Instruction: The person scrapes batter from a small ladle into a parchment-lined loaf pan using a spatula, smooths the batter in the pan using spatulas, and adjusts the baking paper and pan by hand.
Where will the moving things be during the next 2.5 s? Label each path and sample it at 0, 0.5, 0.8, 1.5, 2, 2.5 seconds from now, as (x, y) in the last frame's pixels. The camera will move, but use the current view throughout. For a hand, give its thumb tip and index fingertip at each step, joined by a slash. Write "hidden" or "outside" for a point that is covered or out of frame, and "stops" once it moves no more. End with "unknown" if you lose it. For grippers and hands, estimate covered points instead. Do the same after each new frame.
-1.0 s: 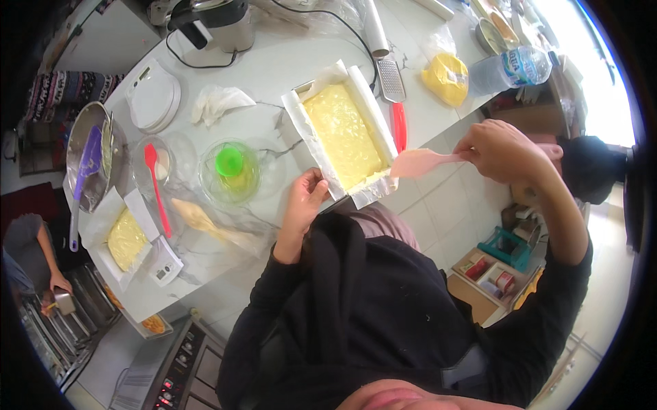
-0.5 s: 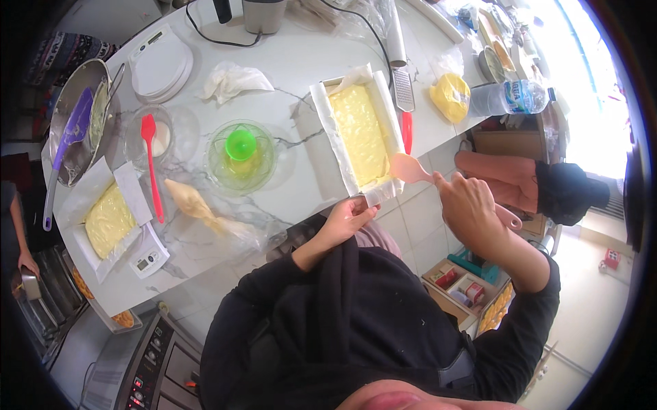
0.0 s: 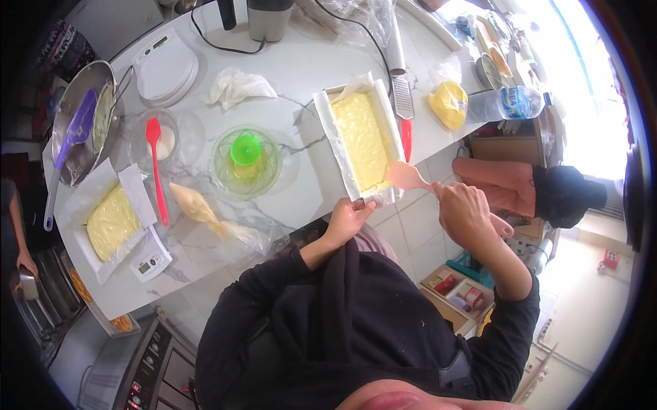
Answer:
pink silicone spatula: (449, 196) (443, 201) (423, 186) (474, 191) (416, 173) (418, 157)
large parchment-lined loaf pan with batter: (360, 141) (362, 141) (361, 142) (365, 128) (364, 129) (360, 123)
left hand: (375, 205)/(376, 203) (375, 204)/(375, 202) (374, 205)/(367, 207) (378, 216)/(367, 213) (326, 77)/(322, 70) (312, 86)/(310, 78)
right hand: (451, 201)/(443, 189) (444, 207)/(431, 190) (438, 207)/(423, 185) (484, 206)/(476, 186) (397, 170)/(392, 175) (403, 152)/(401, 164)

